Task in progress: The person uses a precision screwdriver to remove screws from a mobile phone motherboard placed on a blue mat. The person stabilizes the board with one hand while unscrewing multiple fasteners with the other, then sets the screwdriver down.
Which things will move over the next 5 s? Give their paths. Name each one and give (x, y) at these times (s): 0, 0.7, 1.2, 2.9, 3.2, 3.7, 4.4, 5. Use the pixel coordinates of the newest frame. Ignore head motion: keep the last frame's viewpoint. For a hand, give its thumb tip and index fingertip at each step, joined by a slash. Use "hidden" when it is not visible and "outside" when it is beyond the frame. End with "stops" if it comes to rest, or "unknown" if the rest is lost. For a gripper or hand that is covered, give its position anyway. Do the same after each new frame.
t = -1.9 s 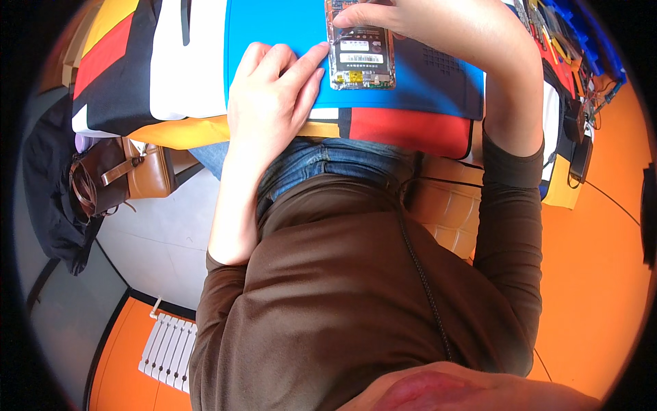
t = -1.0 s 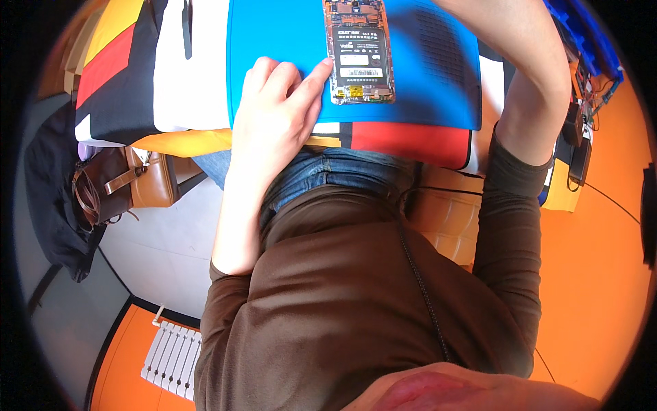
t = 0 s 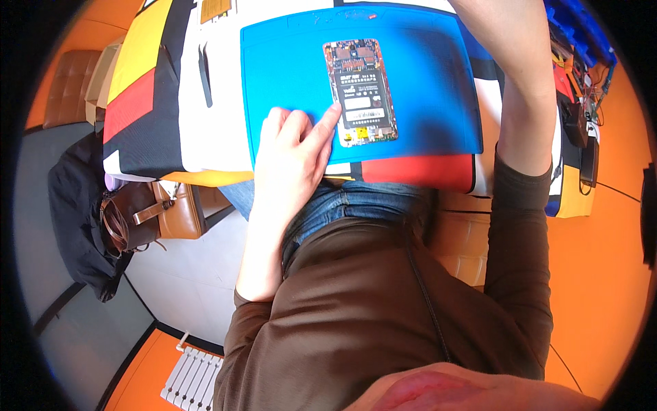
silver precision screwdriver: hidden hidden hidden (464, 21) outside outside outside (435, 97)
left hand: (325, 139)/(338, 107) (320, 138)/(338, 109) (318, 148)/(335, 119) (361, 166)/(370, 138) (358, 164)/(369, 138) (359, 169)/(370, 140) (356, 169)/(371, 140) (356, 164)/(363, 141)
right hand: outside (443, 20)/(443, 20) (457, 20)/(455, 20) (456, 25)/(450, 16) outside outside outside (432, 98)/(430, 87)

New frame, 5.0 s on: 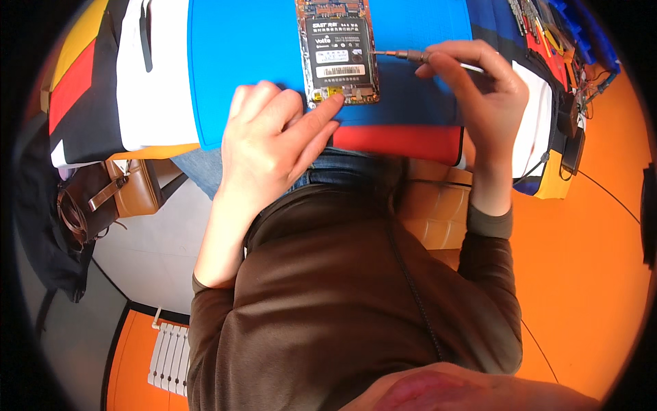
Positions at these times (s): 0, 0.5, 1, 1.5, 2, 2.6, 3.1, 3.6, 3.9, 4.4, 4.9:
silver precision screwdriver: (431, 59) (406, 86) (406, 86) (407, 86) (407, 87) (406, 88) (417, 89) (409, 86) (408, 86) (408, 88) (390, 81)
left hand: (325, 128)/(335, 103) (332, 134)/(336, 100) (336, 139)/(339, 98) (337, 139)/(340, 98) (337, 137)/(344, 95) (334, 132)/(339, 92) (335, 129)/(341, 91) (333, 132)/(337, 91) stops
right hand: (427, 60)/(426, 47) (397, 89)/(398, 79) unknown

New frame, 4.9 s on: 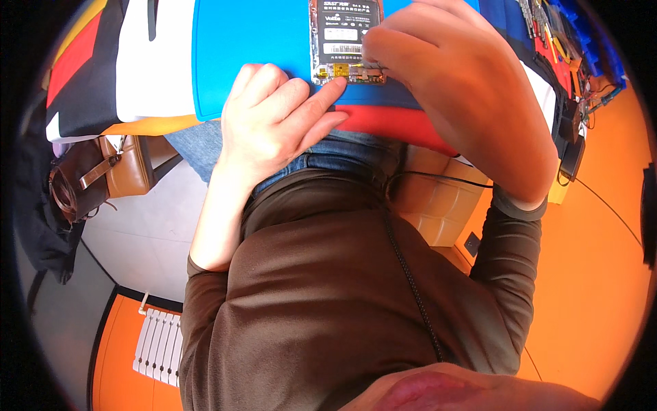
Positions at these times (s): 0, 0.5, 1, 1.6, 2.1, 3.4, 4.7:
silver precision screwdriver: (398, 63) (376, 50) (382, 47) hidden hidden hidden hidden
left hand: (333, 118)/(342, 84) (334, 119)/(341, 84) (333, 117)/(341, 84) (327, 112)/(336, 83) (326, 107)/(336, 81) (325, 106)/(335, 81) unknown
right hand: (390, 74)/(381, 60) (395, 61)/(374, 42) (392, 53)/(394, 42) (367, 65)/(357, 40) (367, 69)/(358, 48) (354, 73)/(355, 54) (363, 73)/(354, 50)

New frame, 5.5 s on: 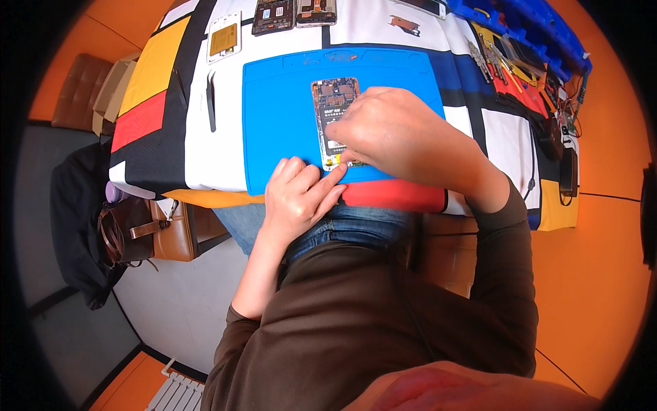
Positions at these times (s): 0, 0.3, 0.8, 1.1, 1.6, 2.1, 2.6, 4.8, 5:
right hand: (357, 154)/(352, 141) (350, 159)/(347, 148) (357, 145)/(349, 137) (360, 140)/(342, 129) (366, 140)/(364, 131) (364, 139)/(364, 129) (351, 139)/(357, 129) (365, 134)/(355, 124) (364, 132)/(358, 121)

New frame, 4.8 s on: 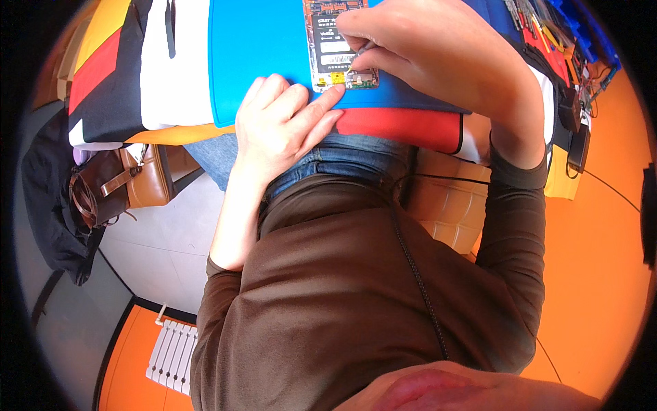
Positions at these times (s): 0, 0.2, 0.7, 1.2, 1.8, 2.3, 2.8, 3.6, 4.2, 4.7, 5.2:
silver precision screwdriver: (366, 47) (366, 42) (363, 49) (357, 55) (359, 53) (356, 54) (367, 39) outside outside outside outside
right hand: (375, 50)/(362, 36) (373, 48)/(365, 33) (360, 61)/(361, 39) (359, 63)/(345, 40) (360, 61)/(362, 43) (359, 56)/(348, 42) (353, 56)/(367, 38) outside outside outside outside

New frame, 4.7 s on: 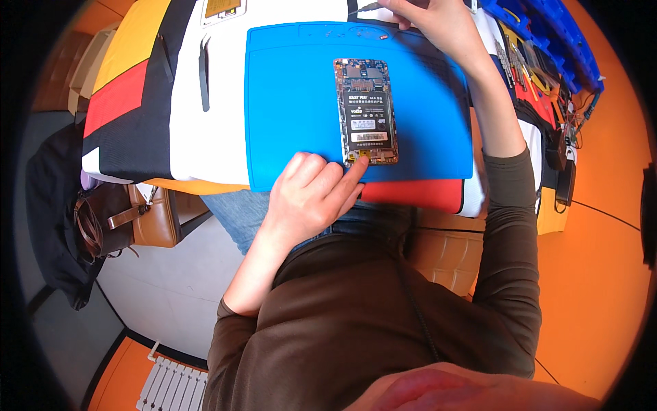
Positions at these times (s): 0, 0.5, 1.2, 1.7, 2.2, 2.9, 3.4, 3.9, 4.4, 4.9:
silver precision screwdriver: (395, 3) (382, 6) (376, 6) (375, 9) (440, 95) (428, 166) stops
right hand: (380, 1)/(387, 6) (370, 3)/(376, 11) (365, 1)/(370, 9) (365, 3)/(369, 12) (431, 92)/(434, 94) (415, 161)/(420, 158) (409, 165)/(416, 159) stops

